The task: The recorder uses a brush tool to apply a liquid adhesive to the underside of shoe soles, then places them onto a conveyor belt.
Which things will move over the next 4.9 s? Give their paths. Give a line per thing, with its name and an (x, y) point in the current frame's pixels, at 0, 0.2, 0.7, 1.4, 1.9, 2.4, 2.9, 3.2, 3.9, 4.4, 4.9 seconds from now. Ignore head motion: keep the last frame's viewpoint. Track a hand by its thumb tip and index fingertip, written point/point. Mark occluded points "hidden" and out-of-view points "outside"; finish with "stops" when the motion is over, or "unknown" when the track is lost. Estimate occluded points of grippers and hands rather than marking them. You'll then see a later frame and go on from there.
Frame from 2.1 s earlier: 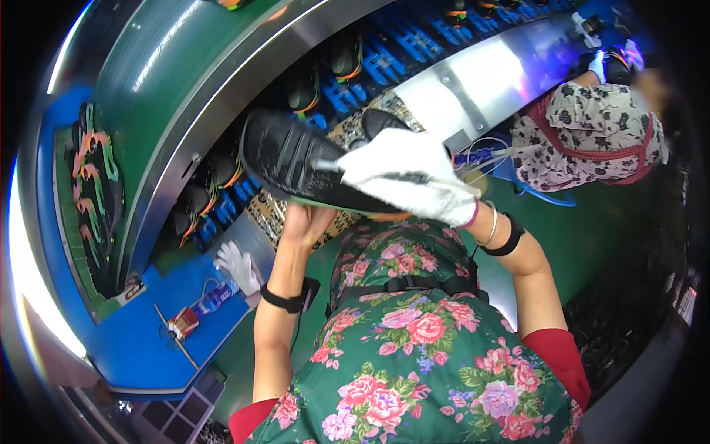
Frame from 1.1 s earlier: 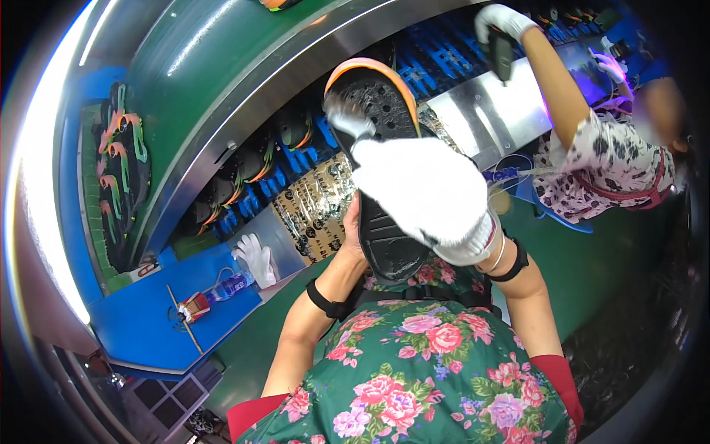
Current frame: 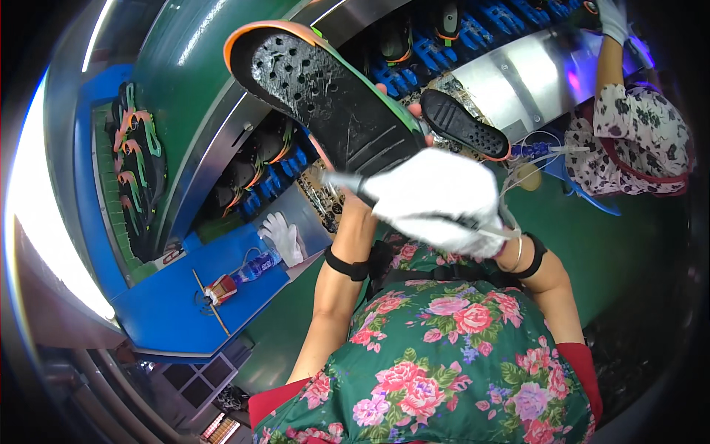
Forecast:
glue brush with feed tube: (368, 190) (375, 185) (394, 187) (392, 188) (397, 230) (403, 90) (409, 142) (411, 166) (441, 146) (398, 144) (368, 80)
black sole with orange and green trim: (331, 105) (331, 105) (326, 117) (361, 113) (378, 104) (380, 133) (171, 156) (154, 132) stops
black sole with orange and green trim: hidden hidden hidden hidden hidden hidden outside outside (245, 18) (315, 107) (371, 146)
left hand: (320, 130)/(375, 87) (297, 133)/(366, 73) (284, 137)/(362, 80) (299, 122)/(384, 95) (321, 112)/(376, 95) (340, 147)/(387, 130) (145, 210)/(172, 121) (172, 167)/(187, 121) (256, 39)/(242, 47) (335, 131)/(329, 108) (310, 159)/(364, 118)
right hand: (398, 215)/(381, 203) (402, 223)/(382, 211) (421, 213)/(413, 207) (418, 207)/(410, 203) (424, 242)/(415, 239) (429, 140)/(400, 122) (431, 149)/(421, 130) (427, 168)/(419, 157) (463, 145)/(454, 130) (434, 154)/(412, 128) (408, 123)/(386, 101)

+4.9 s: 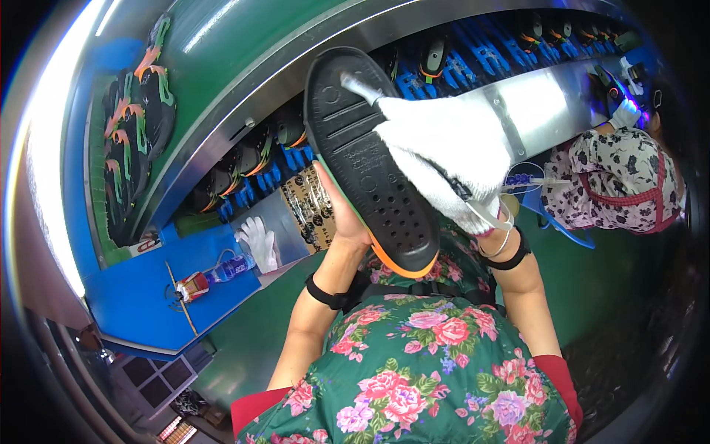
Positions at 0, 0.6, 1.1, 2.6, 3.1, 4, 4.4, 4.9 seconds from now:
glue brush with feed tube: (383, 102) (370, 136) (368, 175) (372, 215) (381, 208) (374, 217) (373, 215) (394, 233)
black sole with orange and green trim: (368, 164) (370, 163) hidden (326, 132) (320, 127) (320, 125) (321, 122) (327, 123)
left hand: (305, 169)/(363, 137) (322, 175)/(381, 149) unknown
right hand: (412, 147)/(398, 125) (386, 190)/(363, 167) (394, 209)/(380, 194) (387, 241)/(380, 228) (397, 237)/(390, 227) (385, 253)/(376, 244) (397, 241)/(392, 231) (410, 241)/(406, 234)

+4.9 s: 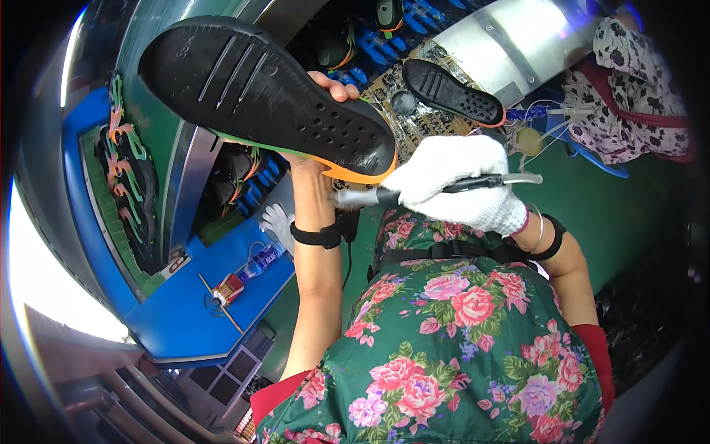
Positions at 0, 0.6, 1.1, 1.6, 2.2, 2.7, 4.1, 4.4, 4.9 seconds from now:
glue brush with feed tube: (388, 195) (377, 204) (375, 186) (393, 129) (398, 130) (332, 58) (338, 153) (350, 164) (373, 164)
black sole with orange and green trim: (272, 100) (321, 104) (369, 102) (356, 110) (360, 118) (367, 114) (278, 80) (278, 86) (291, 86)
left hand: (252, 116)/(316, 80) (244, 105)/(353, 78) (299, 76)/(386, 81) (327, 102)/(372, 91) (296, 154)/(367, 114) (329, 143)/(387, 102) (267, 107)/(330, 41) (260, 112)/(317, 38) (251, 124)/(326, 48)
right hand: (410, 200)/(401, 193) (405, 229)/(387, 227) (408, 217)/(386, 216) (417, 142)/(410, 130) (427, 155)/(412, 142) (387, 132)/(338, 107) (366, 192)/(347, 184) (381, 204)/(357, 194) (410, 188)/(398, 181)

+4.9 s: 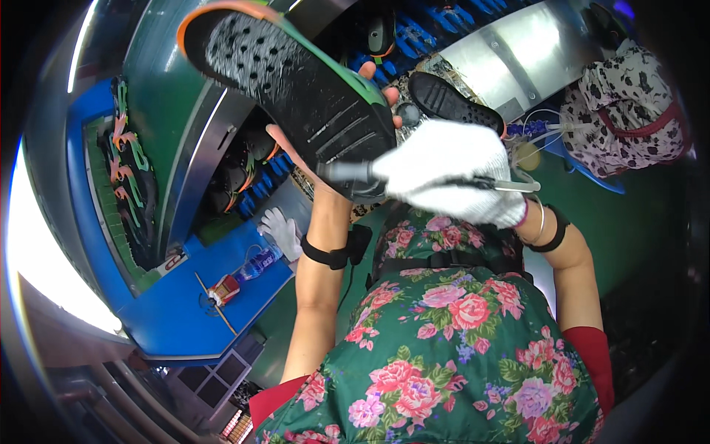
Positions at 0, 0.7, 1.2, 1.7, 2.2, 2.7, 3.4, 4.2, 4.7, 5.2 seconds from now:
glue brush with feed tube: (375, 172) (374, 214) (383, 206) (397, 60) (352, 90) (378, 158) (434, 151) (535, 56) (535, 55) (539, 51)
black sole with orange and green trim: (300, 94) (333, 113) (377, 97) (374, 108) (341, 109) (145, 157) (145, 157) hidden hidden hidden
left hand: (259, 128)/(334, 60) (257, 122)/(368, 79) (305, 92)/(362, 83) (317, 113)/(384, 100) (299, 128)/(351, 101) (158, 183)/(169, 129) (159, 150)/(116, 178) unknown
right hand: (408, 196)/(397, 189) (413, 236)/(393, 231) (416, 233)/(395, 230) (429, 93)/(409, 78) (390, 137)/(356, 130) (398, 161)/(387, 148) (444, 157)/(438, 144) (542, 67)/(538, 57) unknown

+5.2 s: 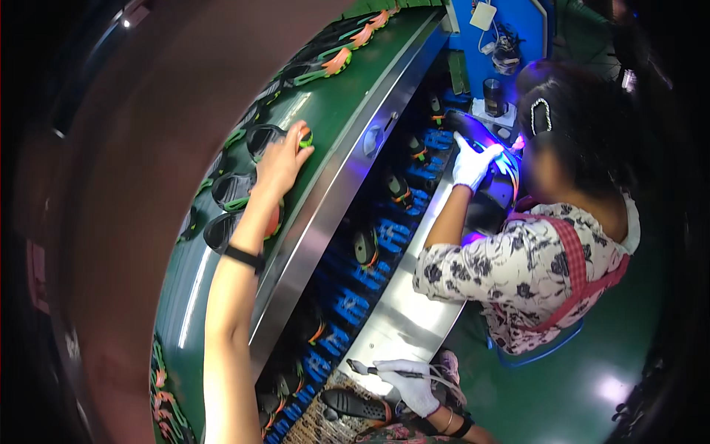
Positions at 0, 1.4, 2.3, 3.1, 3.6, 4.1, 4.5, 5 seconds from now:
glue brush with feed tube: (374, 371) outside outside outside outside outside outside outside
black sole with orange and green trim: (276, 140) (232, 425) outside outside outside outside outside outside
left hand: (310, 151)/(301, 124) (249, 443)/(225, 430) outside/(289, 438) outside/(298, 433) outside/(287, 435) outside outside outside
right hand: (383, 376)/(379, 370) outside outside outside outside outside outside outside

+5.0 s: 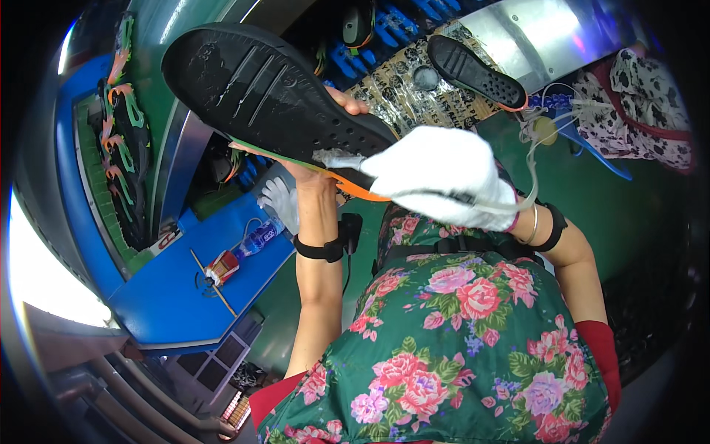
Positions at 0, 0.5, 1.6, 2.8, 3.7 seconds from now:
glue brush with feed tube: (364, 163) (376, 163) (369, 184) (385, 225) (383, 216)
black sole with orange and green trim: (284, 111) (277, 105) (262, 105) (310, 101) (378, 110)
left hand: (232, 152)/(325, 95) (237, 134)/(319, 93) (231, 130)/(308, 84) (223, 124)/(346, 78) (316, 68)/(385, 80)
right hand: (400, 196)/(382, 182) (405, 179)/(394, 169) (395, 222)/(378, 211) (418, 234)/(406, 226) (421, 216)/(409, 218)

